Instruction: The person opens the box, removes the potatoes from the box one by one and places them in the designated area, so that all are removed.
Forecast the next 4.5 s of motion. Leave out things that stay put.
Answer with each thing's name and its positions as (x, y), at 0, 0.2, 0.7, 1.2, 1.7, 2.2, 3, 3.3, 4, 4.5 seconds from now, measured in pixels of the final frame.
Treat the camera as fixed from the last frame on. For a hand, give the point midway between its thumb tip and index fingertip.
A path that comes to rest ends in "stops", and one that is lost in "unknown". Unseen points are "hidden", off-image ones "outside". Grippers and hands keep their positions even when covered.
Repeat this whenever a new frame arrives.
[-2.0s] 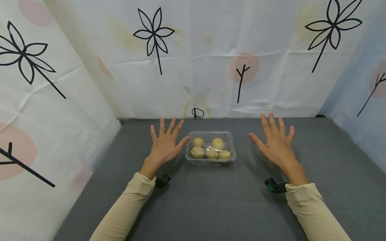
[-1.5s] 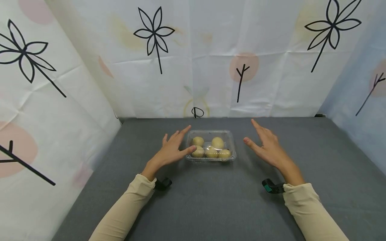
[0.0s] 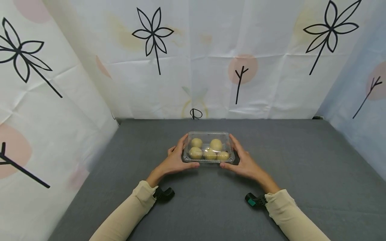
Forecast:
left hand: (192, 149) (192, 149) (192, 149) (193, 149) (193, 148) (192, 148) (191, 147) (190, 147) (186, 144) (185, 142)

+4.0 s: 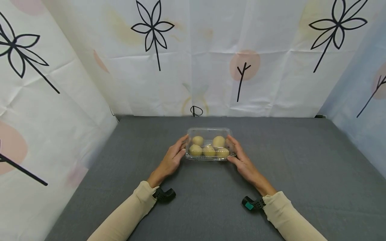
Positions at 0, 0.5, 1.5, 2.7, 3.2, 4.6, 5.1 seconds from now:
clear plastic hinged box: (209, 144) (209, 143) (209, 137) (209, 133) stops
right hand: (227, 146) (226, 145) (228, 130) (224, 121) (229, 125) (217, 152) (217, 151)

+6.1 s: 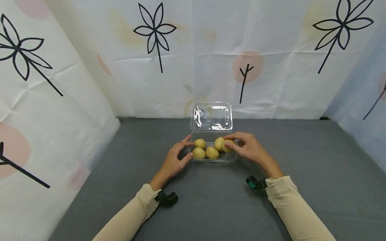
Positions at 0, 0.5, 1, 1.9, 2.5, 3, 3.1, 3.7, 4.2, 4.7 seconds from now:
round yellow potato: (228, 146) (226, 145) (223, 147) (196, 178) stops
right hand: (224, 143) (223, 142) (217, 145) (189, 177) (187, 180) (189, 181) (189, 182) (190, 182) (191, 179) (210, 157)

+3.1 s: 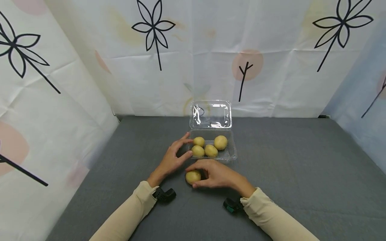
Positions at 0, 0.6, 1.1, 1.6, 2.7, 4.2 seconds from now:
right hand: (188, 180) (189, 180) (190, 177) (209, 155) (218, 143) (218, 147)

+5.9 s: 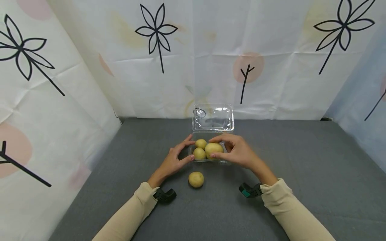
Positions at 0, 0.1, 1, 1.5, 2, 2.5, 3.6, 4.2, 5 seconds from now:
large oval yellow potato: (214, 150) (212, 155) (200, 195) (199, 198) (199, 198) (197, 197) stops
right hand: (210, 150) (208, 155) (194, 196) (192, 200) (194, 200) (194, 199) (199, 190) (212, 155) (209, 152)

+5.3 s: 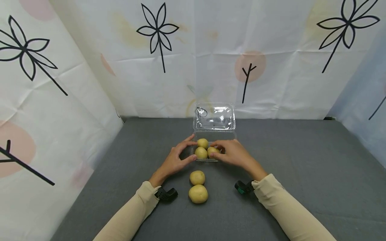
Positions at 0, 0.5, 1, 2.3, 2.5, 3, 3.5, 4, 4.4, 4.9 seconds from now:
small oblong yellow potato: (213, 153) (214, 152) (214, 151) (216, 149) (217, 149) (218, 148) (215, 154) (214, 158) (214, 161) (213, 165)
right hand: (209, 151) (209, 151) (209, 150) (213, 149) (213, 149) (214, 148) (211, 154) (210, 158) (209, 162) (207, 167)

